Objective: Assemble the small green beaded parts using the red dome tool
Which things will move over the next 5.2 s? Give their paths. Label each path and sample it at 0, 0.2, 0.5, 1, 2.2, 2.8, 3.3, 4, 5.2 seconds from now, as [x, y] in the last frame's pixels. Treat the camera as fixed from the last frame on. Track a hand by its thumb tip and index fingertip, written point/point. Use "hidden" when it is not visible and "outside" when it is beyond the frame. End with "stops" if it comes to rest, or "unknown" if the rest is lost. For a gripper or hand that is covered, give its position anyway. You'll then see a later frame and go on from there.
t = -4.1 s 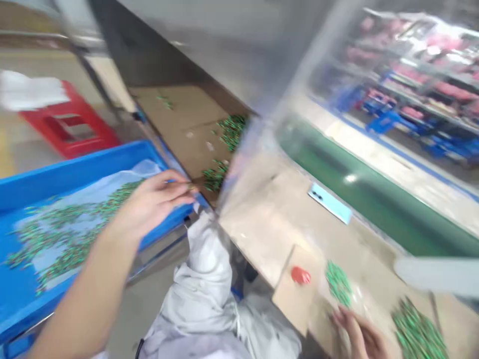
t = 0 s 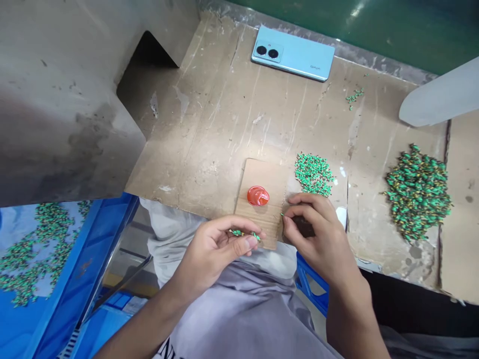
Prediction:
green and gold beaded parts: [247, 235] [249, 238] [257, 249] [267, 258] [260, 258] [262, 259] [263, 257] [260, 259] [265, 272]
small green bead pin: [284, 214] [284, 215] [275, 244] [272, 253] hidden hidden hidden hidden hidden
left hand: [259, 238]/[259, 234] [262, 243]/[259, 235] [266, 255]/[267, 248] [270, 262]/[274, 255] [264, 262]/[264, 253] [264, 262]/[263, 254] [268, 262]/[266, 255] [266, 261]/[257, 255] [269, 273]/[262, 274]
right hand: [288, 216]/[287, 219] [289, 218]/[288, 220] [282, 246]/[279, 250] [273, 252]/[271, 260] [272, 260]/[265, 264] [271, 258]/[267, 266] [273, 256]/[267, 263] [272, 269]/[267, 269] [272, 277]/[266, 281]

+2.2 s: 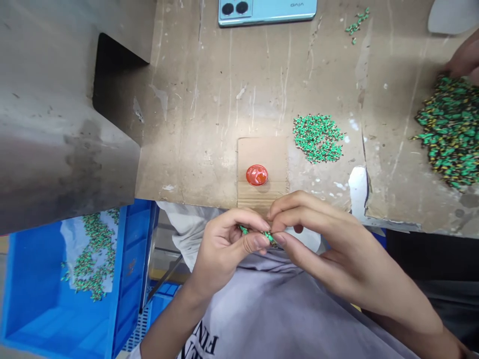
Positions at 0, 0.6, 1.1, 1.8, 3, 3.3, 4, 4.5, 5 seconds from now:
green and gold beaded parts: [263, 236] [265, 237] [266, 235] [264, 237] [268, 249] [267, 252] [275, 249] stops
left hand: [268, 239]/[265, 230] [269, 239]/[265, 231] [272, 239]/[269, 232] [270, 238]/[262, 234] [274, 249]/[265, 251] [257, 241]/[266, 258] [276, 256]/[278, 246] [263, 252]/[275, 250] [261, 249]/[272, 254]
right hand: [276, 236]/[268, 240] [276, 235]/[271, 243] [278, 232]/[272, 239] [277, 245]/[271, 246] [278, 252]/[269, 257] [278, 254]/[266, 265] [284, 252]/[278, 275] [277, 257]/[271, 254] [270, 252]/[277, 255]

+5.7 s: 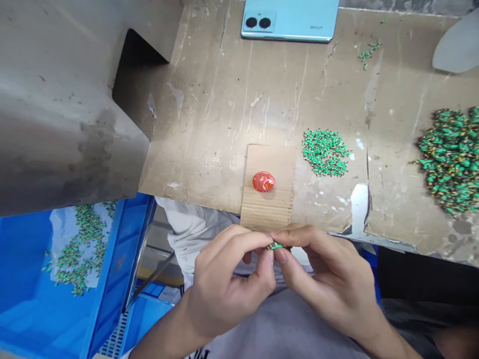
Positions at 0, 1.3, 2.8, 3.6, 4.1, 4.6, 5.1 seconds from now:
green and gold beaded parts: [276, 245] [279, 238] [250, 227] [272, 236] [271, 230] [269, 227] [268, 236]
small green bead pin: hidden hidden hidden [345, 165] [349, 166] [290, 225] [279, 238]
left hand: [261, 246]/[276, 246] [265, 241]/[270, 253] [258, 230]/[260, 223] [283, 241]/[283, 241] [279, 236]/[284, 225] [282, 233]/[287, 230] [273, 238]/[278, 246]
right hand: [275, 251]/[274, 249] [273, 245]/[273, 247] [348, 167]/[358, 163] [351, 167]/[355, 162] [355, 166]/[358, 163] [296, 226]/[304, 222] [281, 242]/[288, 243]

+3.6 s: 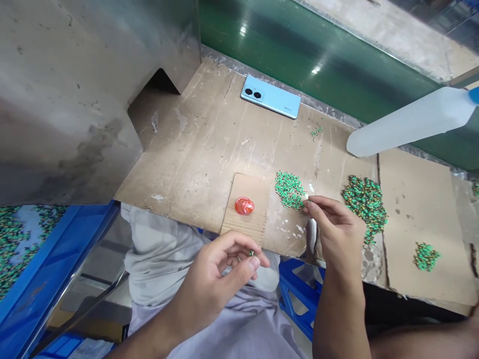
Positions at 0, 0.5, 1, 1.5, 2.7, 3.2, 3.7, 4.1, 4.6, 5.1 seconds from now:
green and gold beaded parts: [251, 253] [250, 248] [248, 245] [246, 254] [231, 233] [228, 230] hidden hidden hidden [245, 254]
small green bead pin: [304, 201] [306, 203] [265, 244] [255, 255] [258, 209] [254, 209] [263, 209] [273, 207] [271, 195] [256, 248]
left hand: [260, 257]/[259, 258] [256, 253]/[260, 245] [259, 251]/[263, 248] [250, 256]/[254, 263] [234, 240]/[238, 228] [233, 235]/[236, 225] [235, 239]/[241, 233] [247, 245]/[261, 243] [246, 243]/[258, 243] [258, 261]/[251, 252]
right hand: [308, 204]/[310, 200] [310, 203]/[311, 201] [270, 246]/[276, 242] [257, 260]/[263, 260] [260, 212]/[259, 214] [258, 211]/[257, 215] [267, 211]/[265, 215] [276, 209]/[275, 213] [274, 198]/[272, 203] [259, 247]/[257, 252]

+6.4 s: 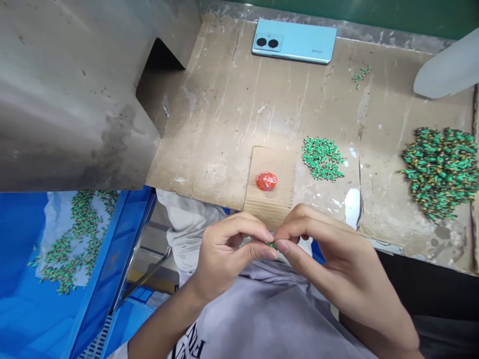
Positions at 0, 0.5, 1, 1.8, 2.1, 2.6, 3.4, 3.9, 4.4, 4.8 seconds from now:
green and gold beaded parts: [272, 244] [268, 249] [268, 248] [267, 256] [265, 258] [260, 259] [258, 267] [260, 278] [251, 269] [252, 269]
left hand: [290, 256]/[278, 247] [284, 265]/[268, 250] [289, 270]/[267, 247] [285, 275]/[262, 261] [278, 261]/[260, 261] [286, 281]/[249, 263] [273, 273]/[229, 252] [276, 288]/[223, 263] [277, 289]/[220, 252] [274, 285]/[221, 248]
right hand: [277, 239]/[278, 253] [275, 255]/[277, 261] [272, 246]/[281, 259] [275, 261]/[271, 266] [274, 259]/[270, 270] [268, 266]/[268, 271] [264, 277]/[268, 283] [272, 290]/[270, 299] [257, 279]/[263, 285] [262, 276]/[267, 287]

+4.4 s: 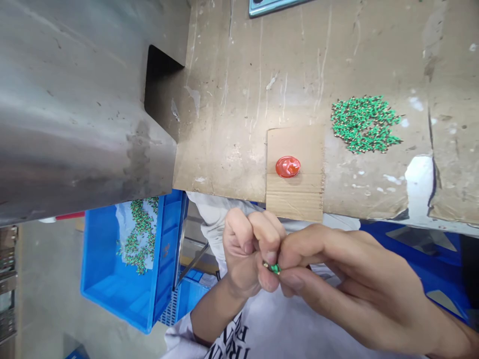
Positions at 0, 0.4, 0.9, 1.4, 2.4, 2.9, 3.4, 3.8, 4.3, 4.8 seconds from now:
green and gold beaded parts: [273, 268] [274, 269] [271, 267] [268, 266] [290, 258] [291, 258] [289, 259] [288, 257] stops
left hand: [301, 297]/[241, 249] [295, 292]/[241, 246] [292, 291]/[240, 245] [292, 298]/[240, 244] [304, 271]/[289, 257] [283, 258]/[290, 256] [278, 257]/[288, 260] [277, 253]/[289, 260] [291, 263]/[288, 256] [294, 269]/[275, 259]
right hand: [282, 278]/[289, 286] [287, 275]/[293, 289] [283, 276]/[289, 289] [281, 280]/[278, 293] [304, 266]/[288, 282] [307, 263]/[288, 277] [307, 262]/[286, 275] [299, 260]/[282, 270] [301, 260]/[284, 274] [298, 262]/[287, 268]

